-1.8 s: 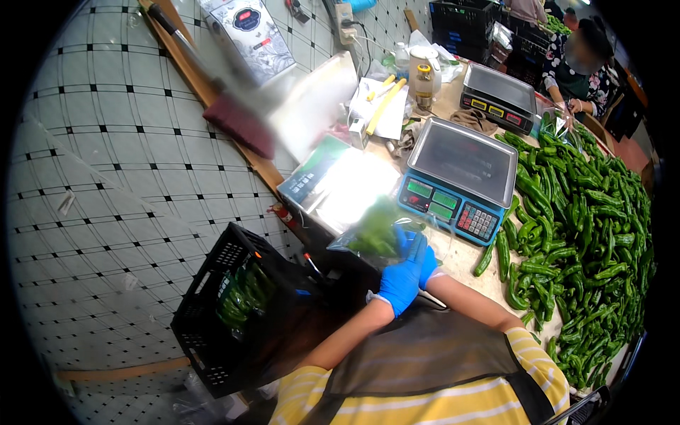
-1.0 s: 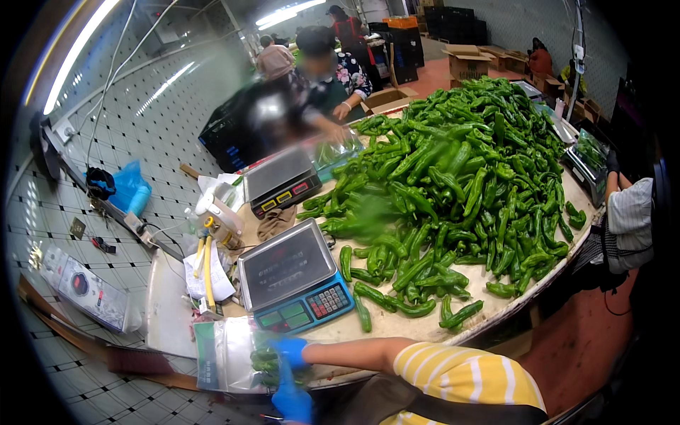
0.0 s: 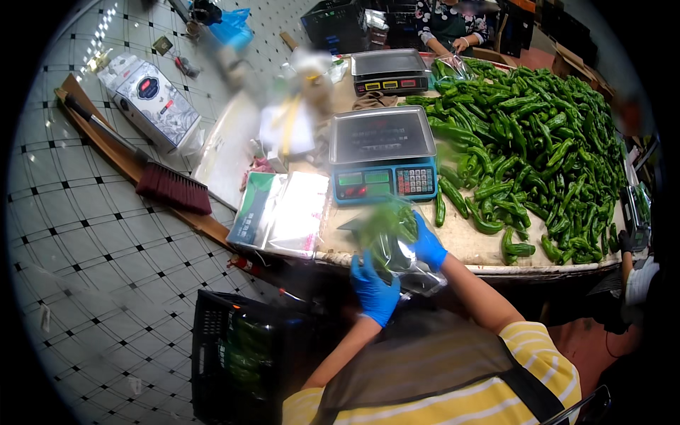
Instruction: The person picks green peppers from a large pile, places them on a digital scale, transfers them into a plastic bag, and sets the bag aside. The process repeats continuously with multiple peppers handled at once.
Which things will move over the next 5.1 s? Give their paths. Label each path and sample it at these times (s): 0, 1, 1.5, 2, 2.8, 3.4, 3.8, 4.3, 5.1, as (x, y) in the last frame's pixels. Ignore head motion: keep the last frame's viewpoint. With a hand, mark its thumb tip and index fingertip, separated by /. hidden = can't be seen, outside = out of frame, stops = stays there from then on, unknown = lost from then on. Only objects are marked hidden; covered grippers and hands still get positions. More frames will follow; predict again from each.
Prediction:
clear plastic bag of green peppers: (391, 242) (374, 245) (377, 242) (380, 248) (400, 260) (401, 261) (399, 263) (401, 262) (388, 223)
left hand: (387, 271)/(368, 253) (359, 280)/(371, 284) (359, 278)/(373, 286) (358, 282)/(369, 285) (374, 308)/(381, 304) (362, 302)/(372, 304) (359, 302)/(373, 305) (342, 297)/(339, 293) (323, 205)/(332, 192)
right hand: (403, 244)/(416, 202) (399, 264)/(392, 242) (385, 261)/(368, 246) (432, 258)/(446, 233) (413, 303)/(412, 294) (369, 316)/(371, 310) (415, 339)/(417, 336) (478, 293)/(480, 284) (446, 189)/(440, 186)

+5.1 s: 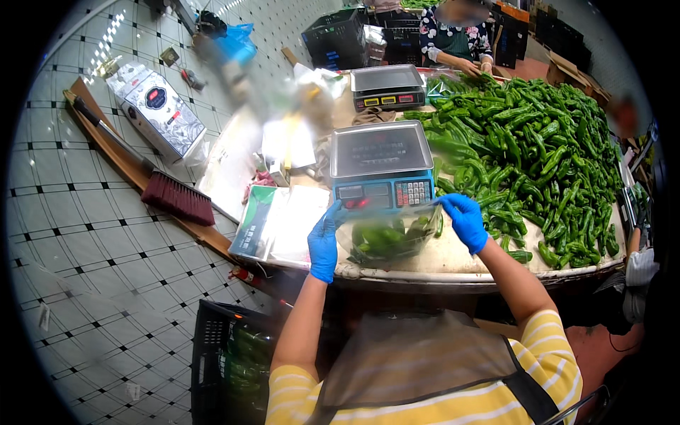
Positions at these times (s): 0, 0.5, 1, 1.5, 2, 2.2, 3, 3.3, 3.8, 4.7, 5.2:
clear plastic bag of green peppers: (389, 234) (392, 245) (392, 263) (391, 260) (397, 249) (356, 284) (246, 399) (251, 386) (251, 386) hidden hidden
left hand: (327, 216)/(334, 204) (343, 245)/(343, 239) (362, 274)/(348, 255) (389, 264)/(384, 250) (358, 265)/(333, 253) (312, 324)/(322, 303) (232, 413)/(235, 411) (230, 406)/(222, 411) (218, 371)/(201, 372) (433, 247)/(434, 238) (437, 245)/(439, 238)
right hand: (444, 200)/(438, 197) (444, 225)/(445, 231) (426, 261)/(434, 247) (405, 255)/(412, 230) (412, 231)/(394, 236) (352, 264)/(338, 271) (299, 344)/(304, 346) (297, 347)/(302, 349) (337, 323)/(336, 325) (519, 259)/(525, 255) (532, 336)/(534, 333)

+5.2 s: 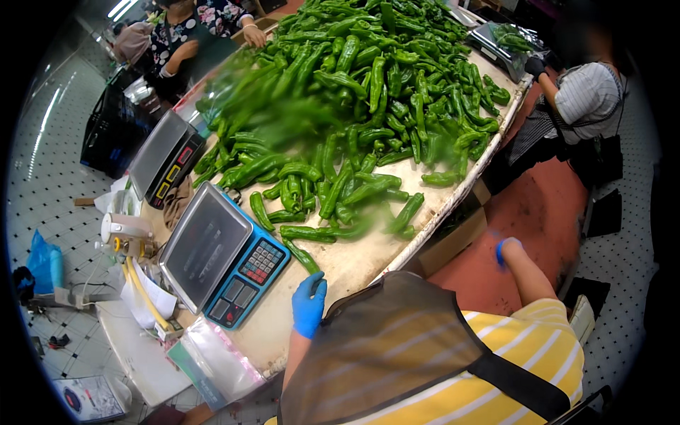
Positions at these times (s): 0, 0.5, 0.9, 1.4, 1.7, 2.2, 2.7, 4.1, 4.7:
green pepper: (406, 212) (406, 216) (335, 271) (313, 263) (338, 235) (333, 226) (335, 215) (183, 249) (183, 249)
green pepper: hidden hidden hidden (377, 174) (393, 176) (385, 192) (382, 202) (339, 236) (214, 230)
left hand: (324, 284)/(320, 274) (326, 280)/(325, 269) (347, 259)/(343, 247) (329, 257)/(320, 250) (344, 242)/(333, 223) (348, 238)/(337, 225) (360, 233)/(347, 216) (347, 239)/(340, 209) (225, 244)/(211, 234)
right hand: (483, 249)/(483, 243) (402, 207)/(413, 211) (349, 246)/(345, 241) (393, 177)/(385, 176) (405, 182)/(395, 188) (392, 200)/(390, 184) (400, 196)/(392, 204) (354, 205)/(345, 216) (353, 223)/(347, 231)

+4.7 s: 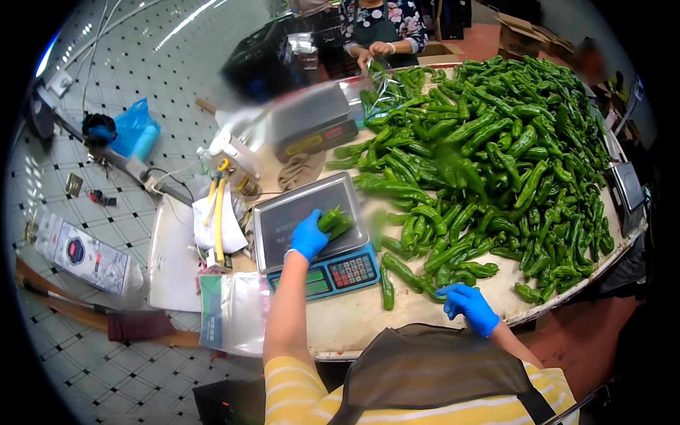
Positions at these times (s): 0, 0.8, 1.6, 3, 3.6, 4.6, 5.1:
green pepper: (333, 221) (323, 219) (320, 229) stops
bunch of long green peppers: hidden hidden hidden (422, 238) (414, 238) (427, 247) (446, 271)
left hand: (328, 234)/(321, 218) (343, 236)/(331, 223) (428, 278)/(426, 263) (423, 226)/(437, 218) (431, 248)/(426, 221) (436, 256)/(439, 234) (442, 264)/(450, 247)
right hand: (451, 293)/(441, 294) (440, 290)/(432, 292) (489, 121)/(485, 111) (461, 209)/(450, 202) (481, 107)/(482, 97) (531, 154)/(518, 146) (474, 257)/(462, 246)

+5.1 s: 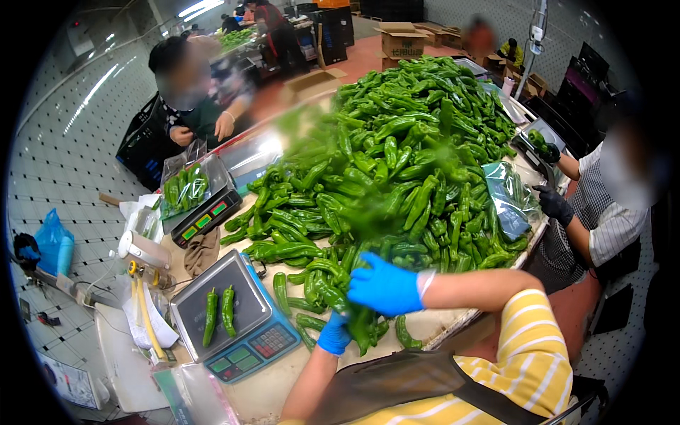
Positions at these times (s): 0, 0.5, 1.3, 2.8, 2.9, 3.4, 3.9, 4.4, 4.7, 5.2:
bunch of long green peppers: (357, 317) (357, 312) (334, 308) (227, 294) (232, 295) (225, 301) (217, 313) stops
small bunch of green peppers: hidden hidden hidden hidden hidden hidden (325, 295) (308, 320) (317, 310) (310, 319)
left hand: (349, 313)/(356, 291) (340, 320)/(365, 300) (325, 314)/(345, 300) (235, 305)/(198, 302) (231, 310)/(196, 310) (228, 320)/(198, 314) (330, 313)/(318, 294) (329, 321)/(323, 310) (324, 312)/(325, 293) (318, 321)/(315, 299)
right hand: (376, 299)/(359, 293) (411, 203)/(433, 185) (368, 243)/(362, 229) (240, 311)/(249, 272) (239, 316)/(247, 275) (270, 268)/(275, 235) (329, 281)/(329, 273) (358, 190)/(362, 182) (331, 297)/(336, 284) (346, 194)/(352, 190)

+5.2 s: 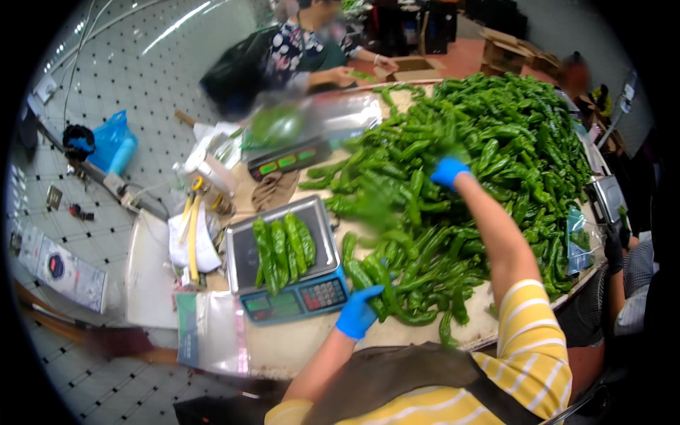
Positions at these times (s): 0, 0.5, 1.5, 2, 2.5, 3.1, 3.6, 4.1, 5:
small bunch of green peppers: (372, 285) (373, 284) (298, 243) stops
large green pepper: (448, 157) (422, 240) (326, 232) (320, 233) stops
handful of short green peppers: hidden hidden hidden (352, 322) (362, 299) (363, 319) (393, 327) (387, 329) (424, 324)
left hand: (381, 289)/(383, 266) (383, 288)/(382, 265) (312, 270)/(285, 247) (334, 276)/(322, 255) (372, 315)/(355, 299) (366, 326)/(362, 312) (399, 334)/(404, 317) (395, 317)/(399, 314) (425, 323)/(429, 314)
right hand: (438, 179)/(444, 177) (445, 250)/(434, 253) (329, 250)/(333, 232) (385, 260)/(377, 253) (416, 294)/(420, 280) (438, 302)/(438, 297) (441, 312)/(440, 299) (462, 308)/(473, 290) (422, 343)/(443, 310)

